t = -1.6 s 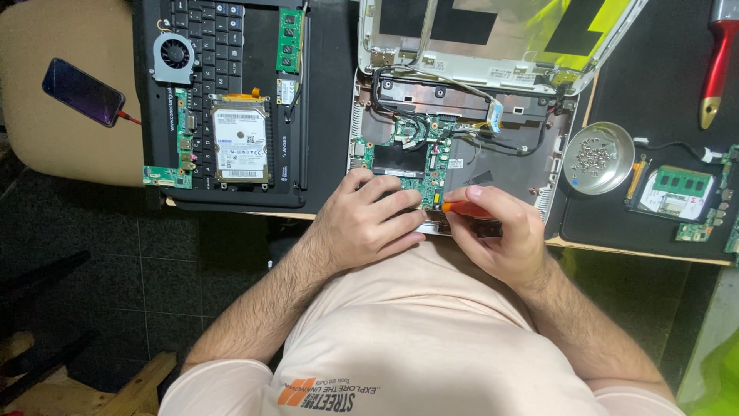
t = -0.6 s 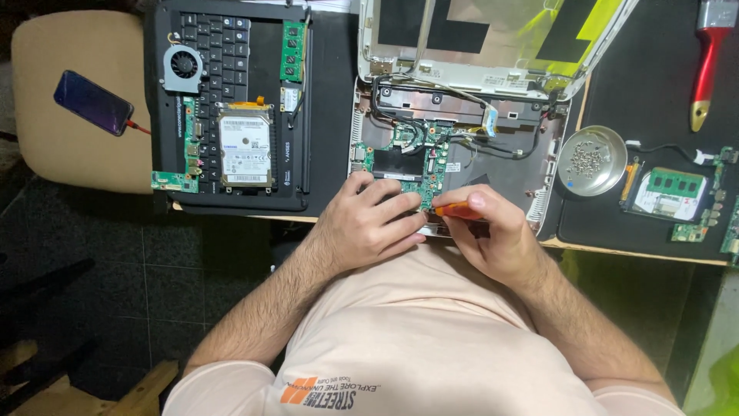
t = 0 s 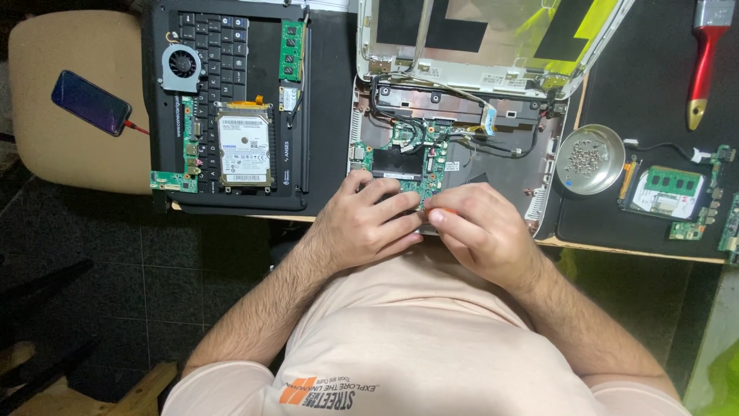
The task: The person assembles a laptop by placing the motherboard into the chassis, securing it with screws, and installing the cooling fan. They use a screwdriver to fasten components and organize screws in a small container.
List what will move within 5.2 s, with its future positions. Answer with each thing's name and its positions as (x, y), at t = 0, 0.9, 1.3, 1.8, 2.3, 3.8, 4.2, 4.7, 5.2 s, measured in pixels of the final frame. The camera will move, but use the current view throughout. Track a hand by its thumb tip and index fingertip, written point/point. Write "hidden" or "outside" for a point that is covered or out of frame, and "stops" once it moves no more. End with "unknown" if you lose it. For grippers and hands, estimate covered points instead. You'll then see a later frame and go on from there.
orange-red screwdriver: (439, 215) (431, 218) (433, 223) (437, 223) (439, 223) (610, 214) (677, 191) (658, 182) (652, 181)
left hand: (425, 237)/(419, 219) (427, 241)/(412, 218) (428, 243)/(413, 218) (427, 245)/(417, 218) (425, 235)/(414, 220) (429, 227)/(432, 208) (398, 198)/(392, 201) (399, 203)/(361, 221) (404, 204)/(370, 219)
right hand: (437, 216)/(425, 215) (422, 223)/(417, 222) (427, 231)/(421, 233) (426, 228)/(429, 229) (433, 228)/(430, 229) (596, 218)/(662, 203) (656, 187)/(737, 192) (633, 179)/(710, 182) (630, 180)/(701, 181)

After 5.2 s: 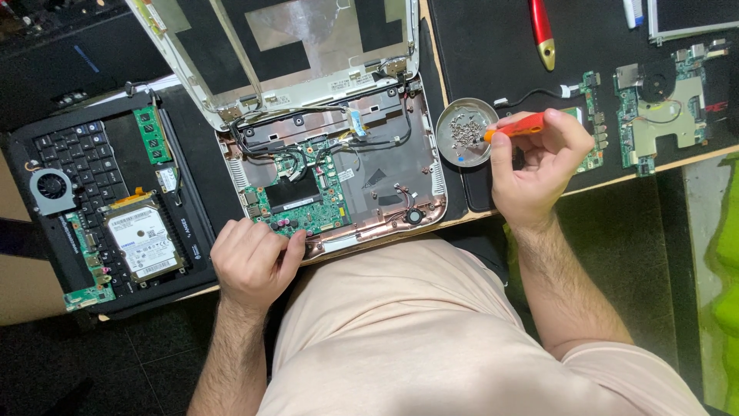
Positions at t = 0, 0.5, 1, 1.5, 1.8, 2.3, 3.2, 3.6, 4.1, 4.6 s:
orange-red screwdriver: (514, 127) (507, 128) (513, 127) (512, 119) (514, 122) (414, 158) (311, 200) (306, 205) (301, 217) (287, 235)
left hand: (303, 230)/(281, 255) (305, 227)/(282, 253) (300, 226)/(277, 255) (302, 229)/(276, 258) (300, 230)/(276, 258) (280, 241)/(279, 246) (290, 239)/(284, 236) (291, 240)/(284, 236) (309, 245)/(278, 229) (288, 269)/(270, 255)
right hand: (498, 132)/(550, 113) (485, 134)/(539, 116) (500, 130)/(551, 117) (499, 122)/(547, 109) (499, 123)/(550, 107) (408, 167)/(445, 125) (311, 214)/(324, 173) (308, 220)/(321, 184) (306, 231)/(312, 200) (292, 242)/(283, 227)

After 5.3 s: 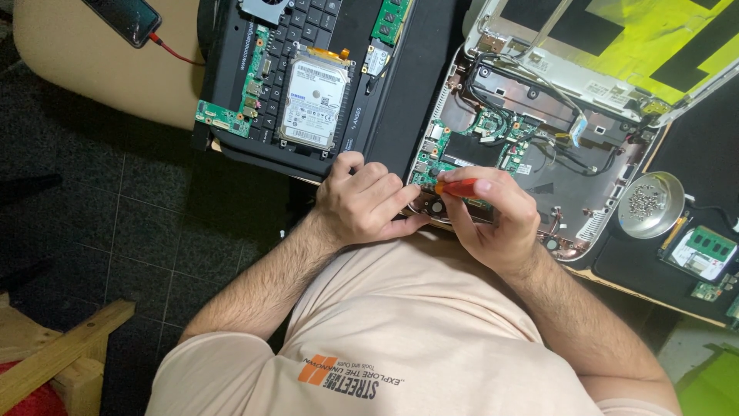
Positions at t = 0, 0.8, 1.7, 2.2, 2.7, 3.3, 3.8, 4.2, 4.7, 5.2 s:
orange-red screwdriver: (457, 187) (458, 188) (442, 190) (432, 190) (439, 188) (434, 192) (446, 190) (437, 190) (435, 193) (441, 189)
right hand: (444, 193)/(478, 184) (441, 193)/(478, 187) (433, 199)/(433, 191) (428, 201)/(417, 191) (425, 203)/(425, 191) (424, 200)/(419, 192) (425, 199)/(437, 194) (421, 201)/(428, 191) (422, 203)/(421, 195) (427, 197)/(428, 190)

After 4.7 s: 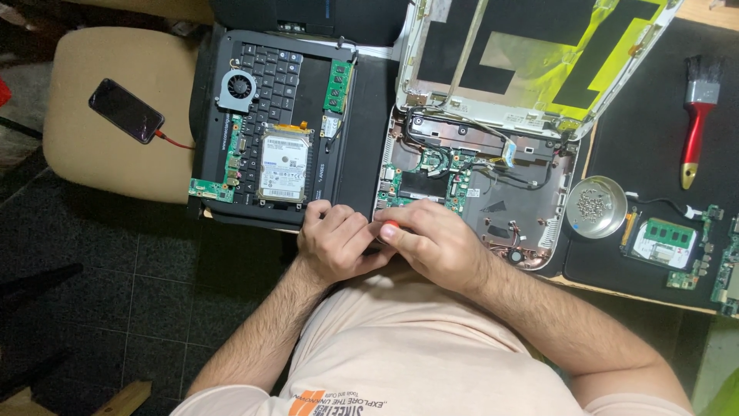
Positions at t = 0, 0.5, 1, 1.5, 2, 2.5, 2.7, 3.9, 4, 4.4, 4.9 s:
orange-red screwdriver: (390, 225) (396, 222) (388, 227) (386, 220) (531, 237) (651, 229) (643, 217) (648, 238) (647, 238) (651, 235) (681, 249)
left hand: (398, 243)/(380, 225) (398, 241)/(378, 225) (397, 244)/(378, 225) (397, 247)/(375, 227) (393, 232)/(389, 223) (424, 238)/(401, 233) (428, 240)/(410, 218) (426, 230)/(417, 207) stops
right hand: (383, 236)/(376, 229) (388, 231)/(383, 224) (381, 236)/(374, 229) (383, 228)/(378, 223) (516, 242)/(563, 204) (628, 230)/(702, 220) (621, 217)/(684, 212) (626, 231)/(695, 227) (625, 230)/(693, 228) (630, 228)/(699, 228) (660, 232)/(672, 233)

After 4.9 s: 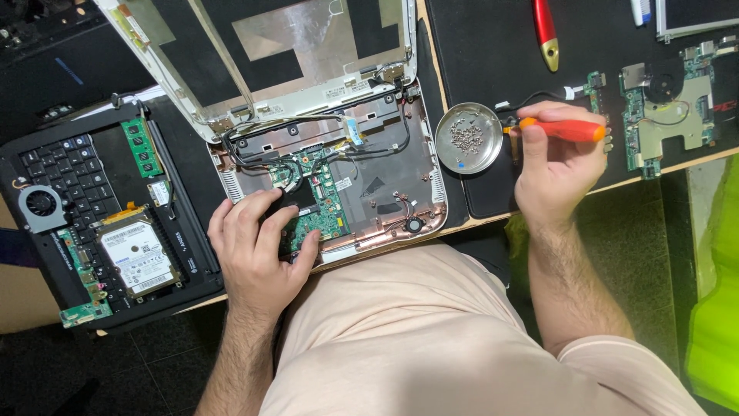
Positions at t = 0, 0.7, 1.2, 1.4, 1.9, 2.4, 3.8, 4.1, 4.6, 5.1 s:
orange-red screwdriver: (559, 129) (560, 123) (538, 124) (530, 127) (525, 127) (551, 115) (535, 124) (539, 124) (550, 112) (459, 136)
left hand: (314, 226)/(293, 212) (313, 225)/(295, 212) (313, 224)/(294, 211) (313, 225)/(295, 212) (313, 225)/(294, 212) (312, 228)/(292, 214) (312, 227)/(293, 214) (313, 228)/(294, 215) (314, 229)/(294, 215) (346, 232)/(324, 213)
right hand: (532, 122)/(547, 116) (543, 122)/(547, 117) (509, 121)/(567, 98) (508, 125)/(557, 104) (502, 127)/(550, 106) (526, 109)/(587, 88) (519, 119)/(561, 96) (522, 119)/(569, 97) (526, 108)/(583, 82) (445, 149)/(482, 94)

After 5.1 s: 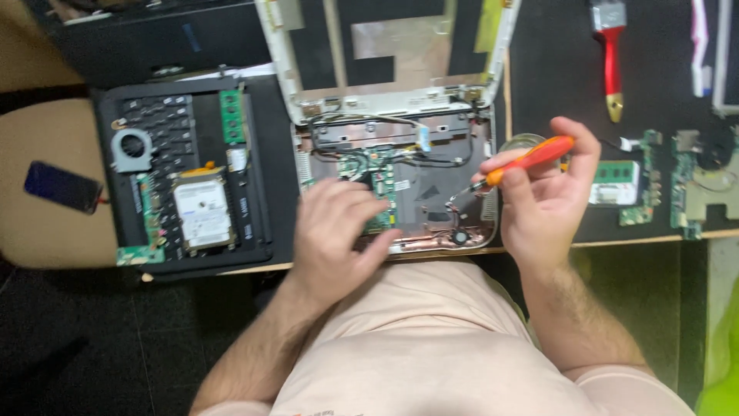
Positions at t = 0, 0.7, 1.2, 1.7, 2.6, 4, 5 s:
orange-red screwdriver: (525, 161) (457, 180) (460, 186) (459, 191) (460, 195) (363, 134) (355, 147)
left hand: (400, 229)/(384, 207) (402, 216)/(394, 215) (407, 217)/(399, 211) (401, 214)/(395, 208) (399, 216)/(395, 213) (380, 204)/(341, 167) (380, 204)/(342, 169)
right hand: (512, 169)/(552, 127) (442, 187)/(478, 146) (443, 195)/(482, 159) (441, 198)/(482, 164) (439, 205)/(482, 170) (352, 143)/(365, 104) (344, 148)/(349, 129)

